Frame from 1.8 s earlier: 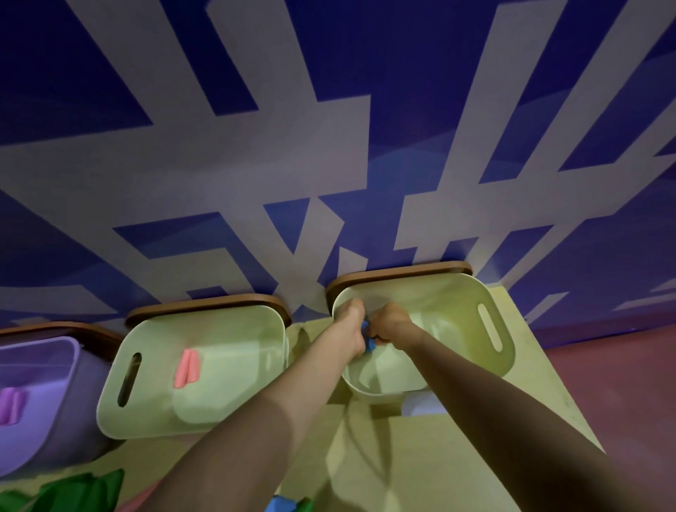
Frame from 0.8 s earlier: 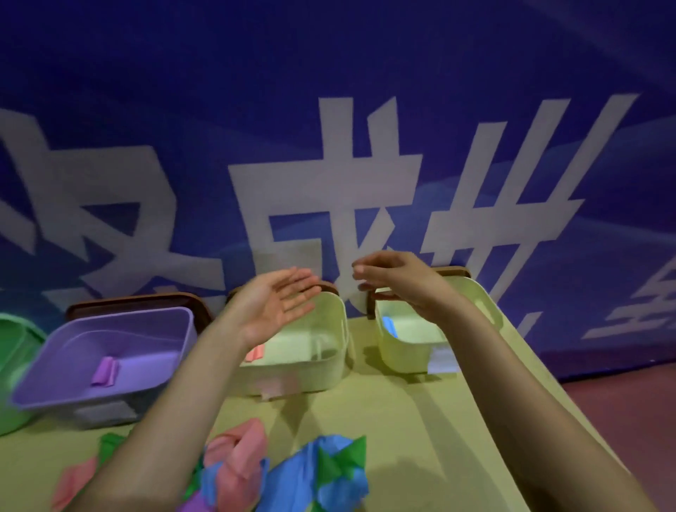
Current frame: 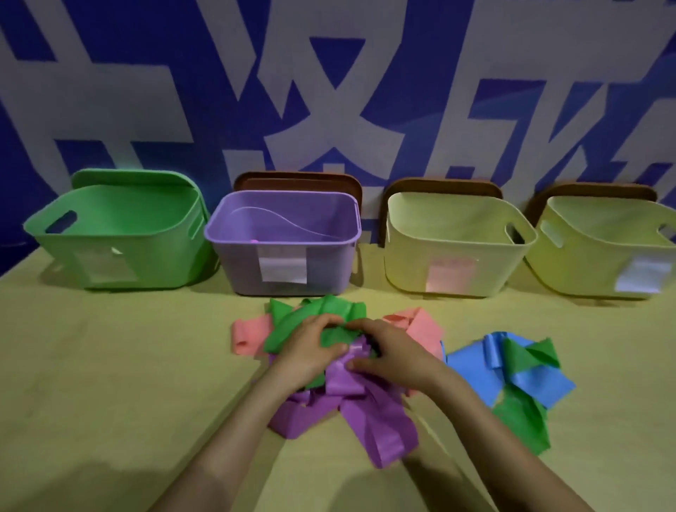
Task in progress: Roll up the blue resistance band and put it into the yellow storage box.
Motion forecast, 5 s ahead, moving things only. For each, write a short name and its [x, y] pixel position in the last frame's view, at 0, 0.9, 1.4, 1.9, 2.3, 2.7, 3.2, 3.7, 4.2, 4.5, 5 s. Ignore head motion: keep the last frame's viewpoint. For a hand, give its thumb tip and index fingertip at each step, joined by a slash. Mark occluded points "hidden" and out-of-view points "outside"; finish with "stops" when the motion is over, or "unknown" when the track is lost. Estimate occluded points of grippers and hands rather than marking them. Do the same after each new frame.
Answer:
blue resistance band: [491, 366] [491, 366] [504, 362] [471, 281] [431, 222] [379, 262] [391, 276] [359, 264] [366, 284] [378, 292] [375, 282]
green resistance band: [525, 389] [525, 389] [525, 389] [478, 342] [434, 364] [424, 358] [424, 282] [422, 257] [425, 260] [415, 254] [416, 247]
bunch of green and purple bands: [336, 375] [363, 394] [363, 399] [354, 406] stops
left hand: [343, 346]/[342, 323] [365, 307]/[362, 312] [401, 346]/[404, 315] [474, 298]/[464, 284] [404, 204]/[405, 217] [371, 208]/[379, 188] [409, 295]/[395, 267] [348, 232]/[358, 234] [392, 228]/[385, 234] [396, 268]/[388, 251] [374, 238]/[383, 245]
right hand: [346, 362]/[345, 324] [406, 327]/[403, 313] [465, 348]/[469, 338] [491, 239]/[487, 238] [496, 175]/[470, 205] [402, 349]/[390, 302] [418, 249]/[406, 244] [430, 248]/[429, 242] [420, 233]/[412, 232] [422, 230]/[412, 230] [436, 224]/[424, 235]

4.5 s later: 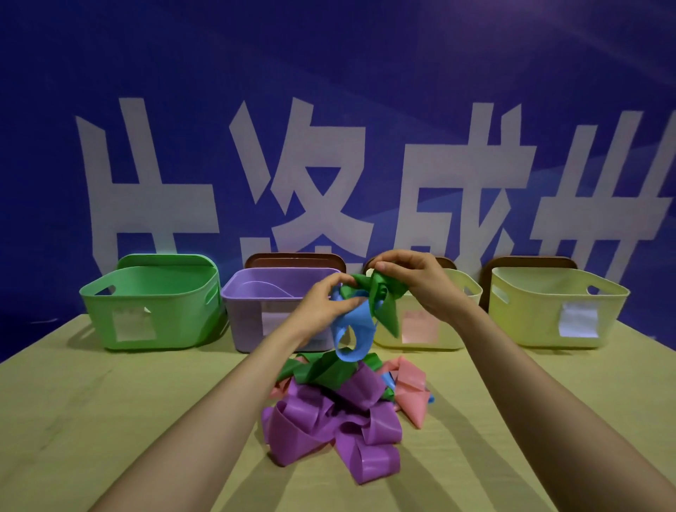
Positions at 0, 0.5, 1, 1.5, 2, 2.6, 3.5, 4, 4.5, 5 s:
blue resistance band: [355, 322] [352, 314] [342, 328] [340, 318] [369, 315] [359, 288] [380, 312] [362, 316] [362, 311] [367, 318]
green resistance band: [382, 296] [382, 290] [366, 297] [359, 290] [409, 291] [415, 360] [401, 351] [400, 352] [411, 349] [459, 394]
left hand: [365, 297]/[359, 288] [349, 279]/[355, 283] [342, 286]/[343, 292] [322, 282]/[336, 288] [347, 326]/[334, 311] [341, 253]/[334, 230] [370, 286]/[337, 260] [339, 271]/[335, 266] [351, 282]/[324, 261] [352, 283]/[334, 251]
right hand: [377, 264]/[370, 265] [386, 261]/[379, 268] [374, 285]/[377, 290] [370, 289]/[375, 293] [429, 271]/[427, 273] [404, 349]/[418, 351] [387, 357]/[404, 343] [401, 332]/[402, 340] [423, 276]/[424, 287] [426, 283]/[429, 295]

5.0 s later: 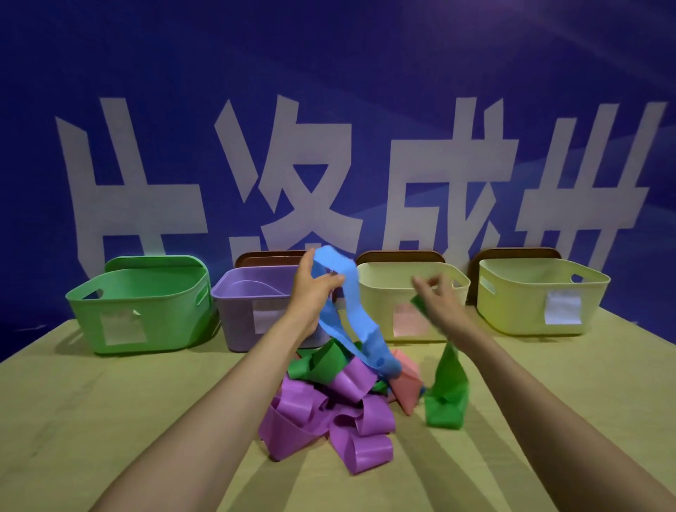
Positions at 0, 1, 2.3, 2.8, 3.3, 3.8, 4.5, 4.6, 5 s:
blue resistance band: [356, 311] [356, 327] [376, 296] [396, 334] [384, 482] [380, 461] [381, 449] [379, 438] [374, 441]
left hand: [342, 279]/[322, 247] [361, 278]/[353, 263] [388, 353]/[389, 343] [390, 331]/[403, 323] [365, 369]/[351, 353] [366, 361]/[366, 354] [366, 345]/[370, 344] [364, 342]/[367, 341] [360, 346]/[364, 345]
right hand: [414, 276]/[418, 288] [371, 247]/[377, 256] [395, 213]/[392, 211] [388, 233]/[389, 232] [370, 358]/[370, 357] [377, 355]/[370, 345] [380, 349]/[372, 344] [371, 345]/[371, 338] [371, 347]/[366, 341]

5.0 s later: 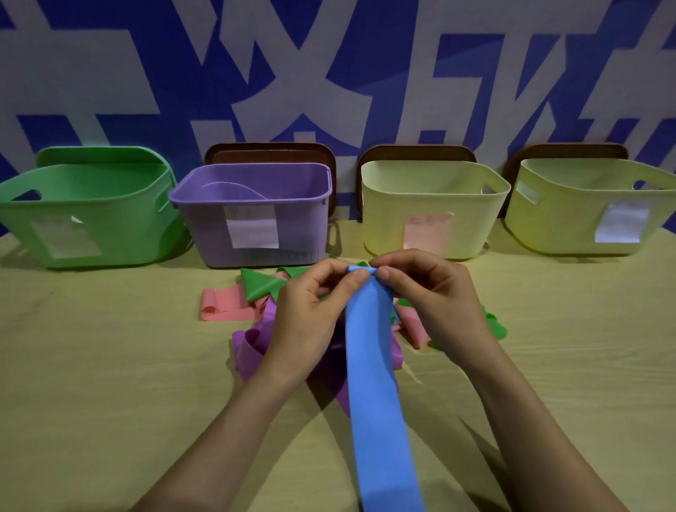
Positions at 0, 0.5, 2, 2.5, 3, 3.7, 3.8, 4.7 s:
left hand: [362, 271]/[369, 270] [372, 287]/[377, 280] [366, 287]/[373, 282] [372, 291]/[376, 282] [365, 290]/[371, 280] [366, 283]/[376, 284] [366, 286]/[374, 282] [368, 289]/[370, 282]
right hand: [378, 273]/[372, 264] [386, 283]/[382, 271] [386, 284]/[378, 277] [385, 295]/[377, 280] [382, 285]/[374, 283] [382, 296]/[378, 280] stops

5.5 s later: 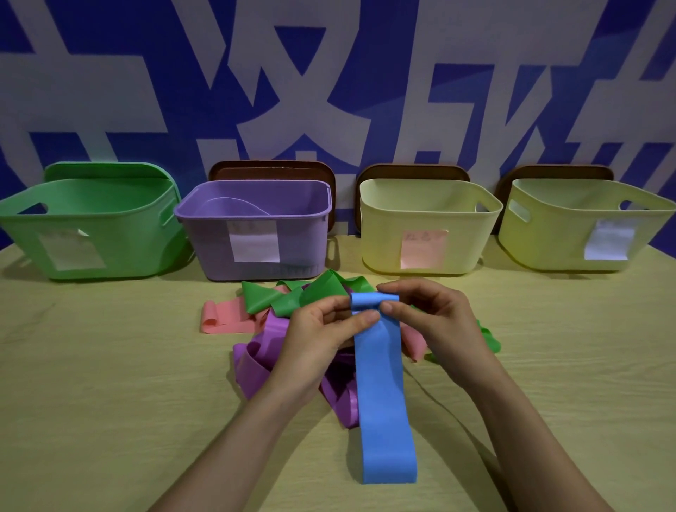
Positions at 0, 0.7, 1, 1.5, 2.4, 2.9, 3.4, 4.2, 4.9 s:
blue resistance band: [381, 386] [381, 377] [381, 366] [378, 362] [378, 347] [379, 328] [373, 326] [373, 311] [369, 298]
left hand: [377, 315]/[374, 297] [371, 312]/[368, 297] [373, 310]/[370, 296] [370, 310]/[367, 298] [367, 314]/[367, 295] [374, 315]/[369, 294] [366, 316]/[366, 294] [363, 312]/[365, 288] [365, 310]/[362, 296]
right hand: [383, 306]/[380, 290] [382, 297]/[376, 297] [383, 307]/[381, 292] [381, 299]/[374, 304] [382, 299]/[373, 299] [385, 301]/[383, 290] [388, 294]/[374, 290] [383, 308]/[383, 295] [383, 307]/[378, 286]

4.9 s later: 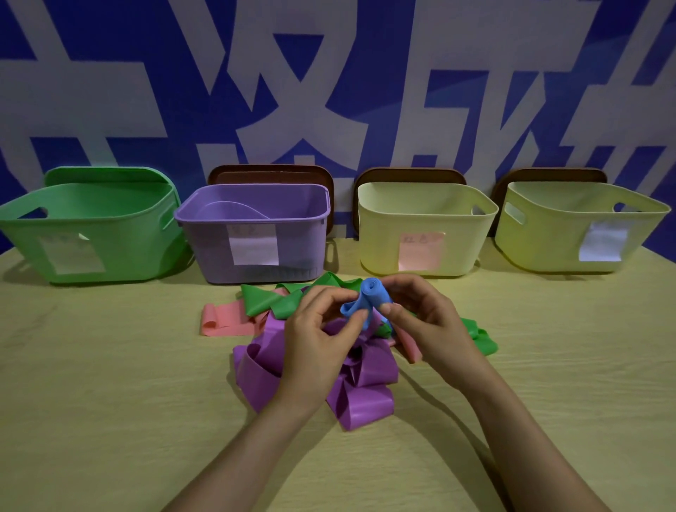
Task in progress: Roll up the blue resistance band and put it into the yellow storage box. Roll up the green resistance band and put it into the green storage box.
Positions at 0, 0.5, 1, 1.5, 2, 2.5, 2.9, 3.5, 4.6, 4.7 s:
blue resistance band: [368, 300] [374, 307] [364, 298] [406, 248] [538, 127] [574, 173] [529, 232] [523, 241] hidden hidden
left hand: [363, 312]/[361, 297] [369, 316]/[372, 291] [354, 303]/[350, 279] [392, 260]/[394, 247] [529, 148]/[534, 134] [558, 168]/[557, 167] [525, 190]/[513, 212] [530, 190]/[523, 209] [346, 214]/[350, 211] [342, 242]/[342, 235]
right hand: [381, 308]/[376, 288] [368, 326]/[391, 307] [367, 312]/[372, 297] [411, 258]/[416, 234] [538, 133]/[547, 116] [573, 168]/[570, 169] [519, 230]/[535, 230] [515, 226]/[518, 232] [382, 218]/[378, 216] [364, 254]/[363, 241]

